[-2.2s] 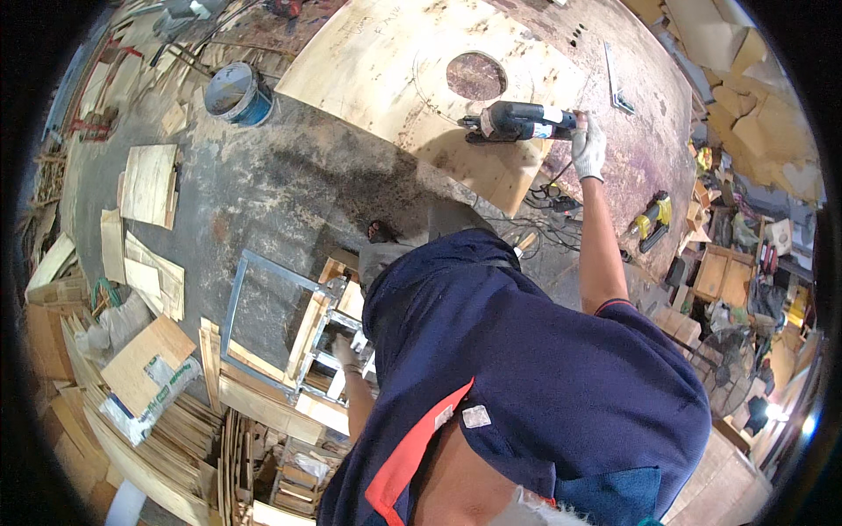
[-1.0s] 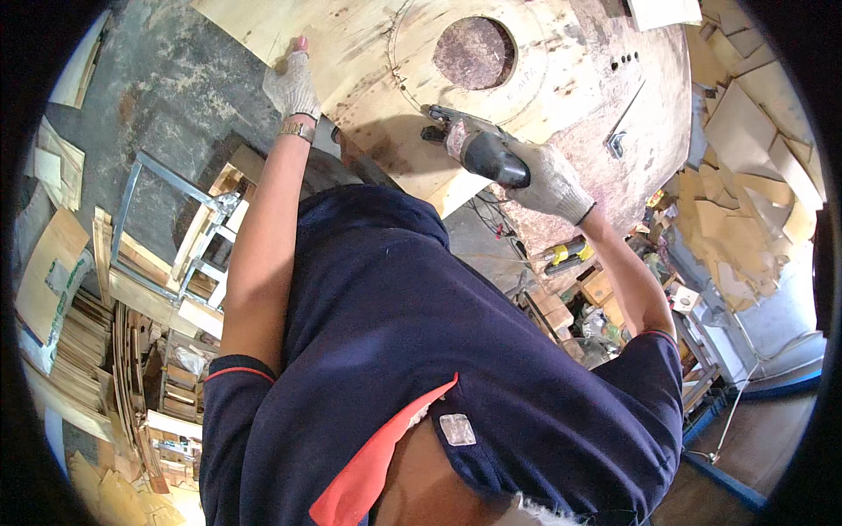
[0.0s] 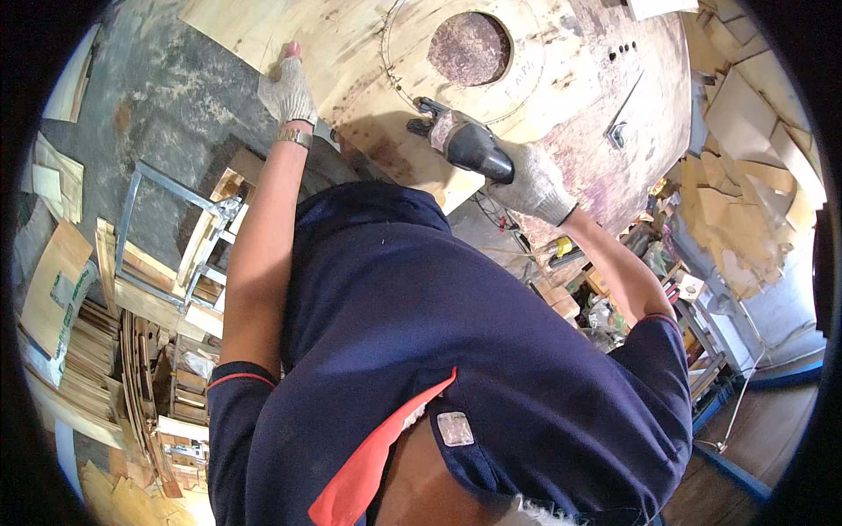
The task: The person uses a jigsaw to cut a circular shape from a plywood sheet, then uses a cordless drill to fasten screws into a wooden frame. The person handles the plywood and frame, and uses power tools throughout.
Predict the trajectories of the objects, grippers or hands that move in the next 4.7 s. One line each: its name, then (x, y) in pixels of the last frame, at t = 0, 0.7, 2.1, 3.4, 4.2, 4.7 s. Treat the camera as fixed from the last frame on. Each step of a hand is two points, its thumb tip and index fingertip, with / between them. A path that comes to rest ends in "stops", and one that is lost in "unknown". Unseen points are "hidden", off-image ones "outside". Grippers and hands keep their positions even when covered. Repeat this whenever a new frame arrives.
blue corded jigsaw: (466, 142) (452, 142) (437, 131) (427, 123) (430, 116) (555, 196)
plywood sheet with round hole: (388, 63) (388, 53) (379, 53) (377, 58) (396, 20) (391, 9)
left hand: (294, 42)/(292, 47) (295, 44)/(292, 50) (295, 46)/(297, 57) (294, 45)/(290, 54) (288, 48)/(291, 51) (272, 68)/(243, 73)
right hand: (490, 184)/(491, 157) (472, 187)/(475, 163) (452, 173)/(459, 154) (440, 166)/(446, 146) (429, 159)/(441, 138) (562, 210)/(563, 202)

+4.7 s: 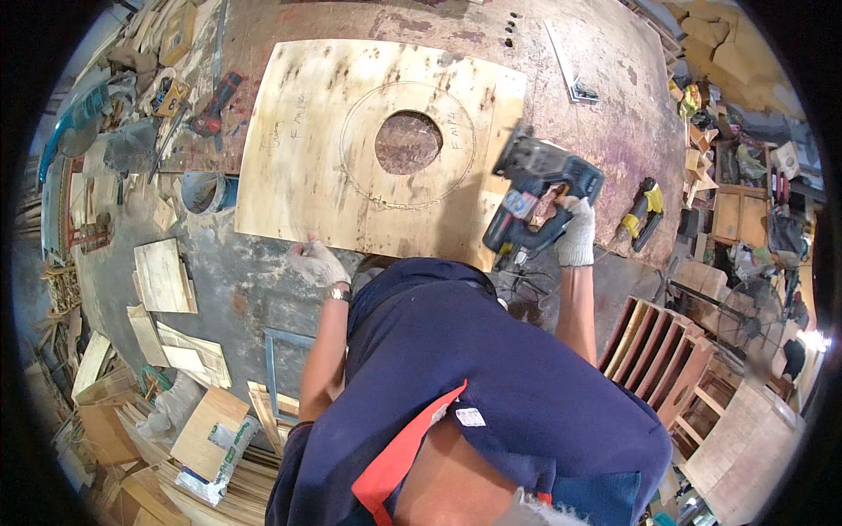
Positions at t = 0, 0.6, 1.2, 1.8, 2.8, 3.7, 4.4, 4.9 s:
blue corded jigsaw: (539, 191) (563, 174) (568, 182) stops
plywood sheet with round hole: (368, 147) (358, 140) (358, 140) (370, 139) (401, 122) (597, 139) (647, 77) (639, 72)
plywood ring: (408, 145) (405, 130) (416, 123) (230, 21) (221, 38) stops
left hand: (311, 234)/(297, 245) (447, 155)/(417, 141) (474, 137)/(440, 134) (249, 33)/(239, 25) (250, 178)/(273, 176) (524, 28)/(543, 12) (417, 104)/(409, 93) (348, 109)/(364, 113)
right hand: (565, 196)/(562, 189) (590, 189)/(584, 181) (582, 199)/(574, 193) (505, 233)/(512, 235) (545, 191)/(547, 180) (628, 300)/(627, 292) (646, 128)/(647, 126) (598, 129)/(597, 123)

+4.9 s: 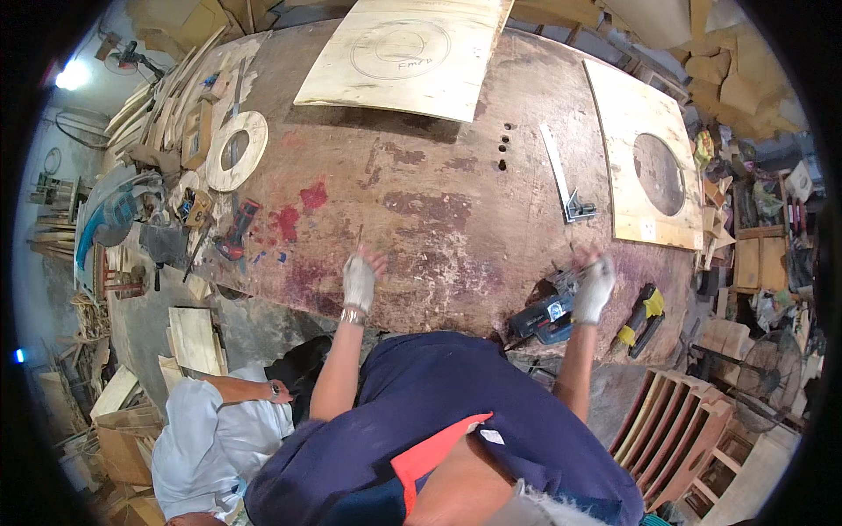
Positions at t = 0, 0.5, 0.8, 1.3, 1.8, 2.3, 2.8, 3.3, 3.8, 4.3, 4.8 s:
plywood sheet with drawn circles: (403, 53) (404, 54) (404, 59) (390, 177) (395, 256) (390, 268) (387, 261) (363, 265) (348, 287) (391, 276) (396, 292)
red and black cordless drill: (237, 230) (237, 230) (237, 230) (237, 230) (237, 230) (237, 230) (235, 229) (246, 211) (367, 339) (525, 347) (444, 320)
left hand: (354, 245)/(370, 244) (387, 95)/(397, 105) (392, 101)/(395, 107) (386, 256)/(389, 257) (385, 338)/(392, 335) (381, 348)/(379, 366) (269, 225)/(248, 223) (263, 214)/(244, 203) (412, 345)/(384, 322) (302, 298)/(276, 304) (325, 343)/(319, 351)
right hand: (591, 253)/(592, 244) (480, 364)/(488, 353) (469, 370)/(477, 362) (494, 302)/(499, 309) (476, 336)/(475, 346) (471, 354)/(485, 358) (461, 361)/(475, 356) (407, 364)/(417, 353) (443, 310)/(377, 305) (515, 366)/(521, 348) (451, 336)/(458, 324)

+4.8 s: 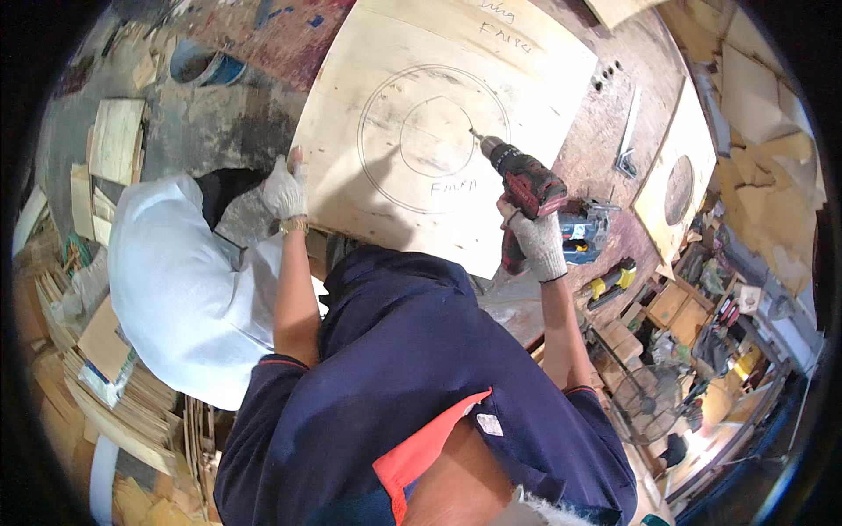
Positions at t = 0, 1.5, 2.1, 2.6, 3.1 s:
plywood sheet with drawn circles: (441, 125) (410, 87) (424, 101) (414, 111) (392, 133)
red and black cordless drill: (526, 184) (540, 229) (531, 240) (501, 229) (456, 175)
left hand: (302, 152)/(283, 161) (363, 157)/(373, 162) (291, 87)/(259, 91) (267, 104)/(258, 128) (262, 148)/(249, 172)
right hand: (500, 203)/(508, 194) (516, 234)/(521, 221) (503, 250)/(509, 241) (470, 249)/(483, 236) (444, 207)/(462, 192)

